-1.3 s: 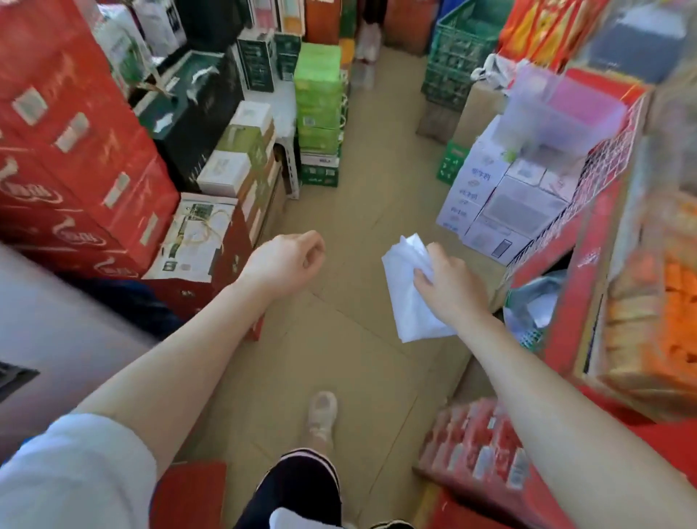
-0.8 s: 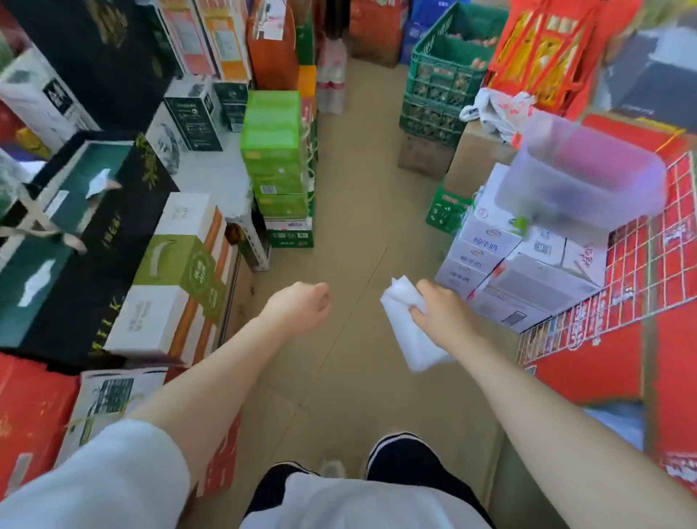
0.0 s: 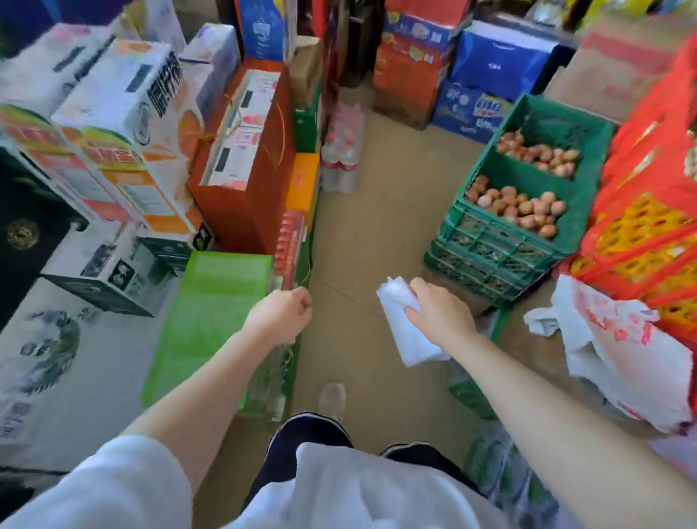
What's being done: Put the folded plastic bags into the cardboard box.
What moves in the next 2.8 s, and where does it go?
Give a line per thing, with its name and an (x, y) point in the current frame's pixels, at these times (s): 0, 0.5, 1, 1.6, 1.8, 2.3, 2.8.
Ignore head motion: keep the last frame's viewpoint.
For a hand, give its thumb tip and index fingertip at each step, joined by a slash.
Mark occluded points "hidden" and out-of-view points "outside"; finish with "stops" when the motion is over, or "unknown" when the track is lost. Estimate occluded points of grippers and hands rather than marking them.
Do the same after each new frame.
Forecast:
folded white plastic bags: (407, 323) (426, 123) (464, 28) outside outside (504, 24) hidden
left hand: (309, 304)/(308, 300) (370, 101)/(369, 103) (418, 12)/(417, 14) outside outside (475, 30)/(479, 31) (470, 35)/(471, 40)
right hand: (409, 305)/(420, 301) (433, 113)/(439, 110) (469, 21)/(474, 18) outside outside (510, 20)/(505, 20) (470, 67)/(469, 68)

